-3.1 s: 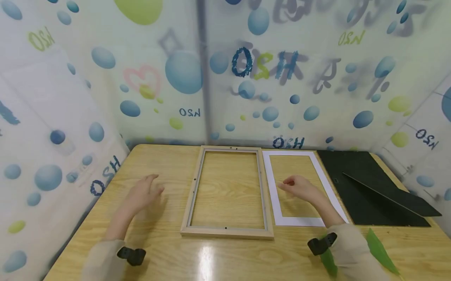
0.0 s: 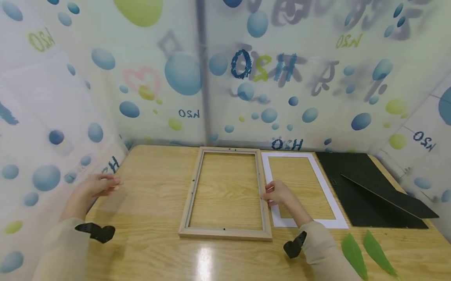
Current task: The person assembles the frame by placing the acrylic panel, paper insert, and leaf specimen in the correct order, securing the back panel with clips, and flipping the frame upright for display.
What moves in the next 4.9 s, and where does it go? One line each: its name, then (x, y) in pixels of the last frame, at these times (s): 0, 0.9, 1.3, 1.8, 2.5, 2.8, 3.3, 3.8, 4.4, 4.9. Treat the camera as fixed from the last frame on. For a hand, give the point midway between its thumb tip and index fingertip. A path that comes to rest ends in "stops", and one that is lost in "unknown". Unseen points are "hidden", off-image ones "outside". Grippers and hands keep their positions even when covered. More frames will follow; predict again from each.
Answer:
clear acrylic panel: hidden hidden (164, 177) (179, 179) (202, 181) (203, 180) (219, 183) (223, 184) (227, 185) (228, 185)

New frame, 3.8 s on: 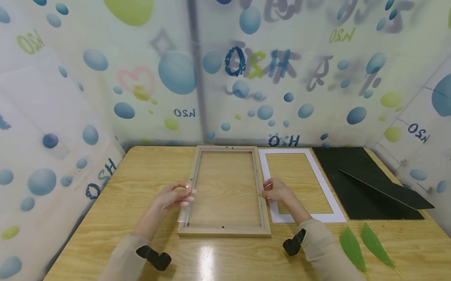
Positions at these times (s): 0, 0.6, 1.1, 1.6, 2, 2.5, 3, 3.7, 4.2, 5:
left hand: (187, 189) (188, 189) (190, 190) (190, 191) (190, 193) (191, 197) (188, 197) (186, 193) (184, 197) (185, 198)
right hand: (258, 191) (258, 190) (258, 191) (256, 190) (256, 190) (256, 190) (257, 191) (257, 191) (257, 192) (266, 185)

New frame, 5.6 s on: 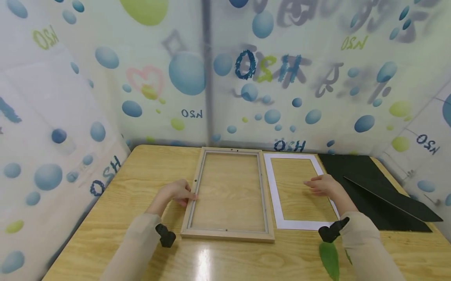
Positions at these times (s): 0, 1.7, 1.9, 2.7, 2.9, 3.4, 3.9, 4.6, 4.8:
white paper mat insert: (302, 189) hidden hidden (309, 171) (313, 164) (288, 162) (245, 181) (231, 186) (230, 186)

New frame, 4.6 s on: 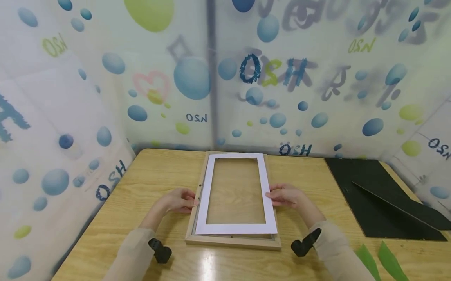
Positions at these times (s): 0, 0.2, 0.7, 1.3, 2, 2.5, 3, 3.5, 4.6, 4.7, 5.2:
right hand: (262, 193) (261, 195) (260, 197) (261, 193) (250, 200) (262, 174) (259, 175) (256, 180) (260, 172) (260, 171) (260, 176)

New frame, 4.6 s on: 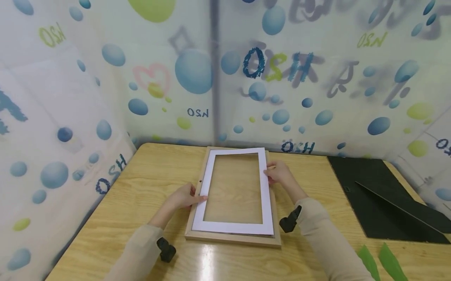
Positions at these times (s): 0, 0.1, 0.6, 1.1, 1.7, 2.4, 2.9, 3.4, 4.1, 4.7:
green leaf: hidden hidden hidden hidden hidden hidden (338, 268) (338, 268) (338, 268) (335, 259)
right hand: (262, 170) (262, 168) (261, 174) (261, 180) (264, 186) (262, 188) (271, 189) (311, 215) (335, 246) (331, 238)

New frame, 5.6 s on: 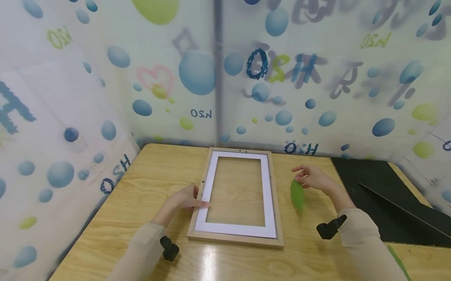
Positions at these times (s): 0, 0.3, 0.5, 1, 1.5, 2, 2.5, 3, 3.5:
green leaf: (297, 196) (286, 187) (277, 182) (256, 176) (246, 175) (233, 175) (229, 176) stops
right hand: (290, 175) (280, 166) (272, 162) (252, 158) (240, 156) (228, 157) (224, 160) (232, 160) (256, 171)

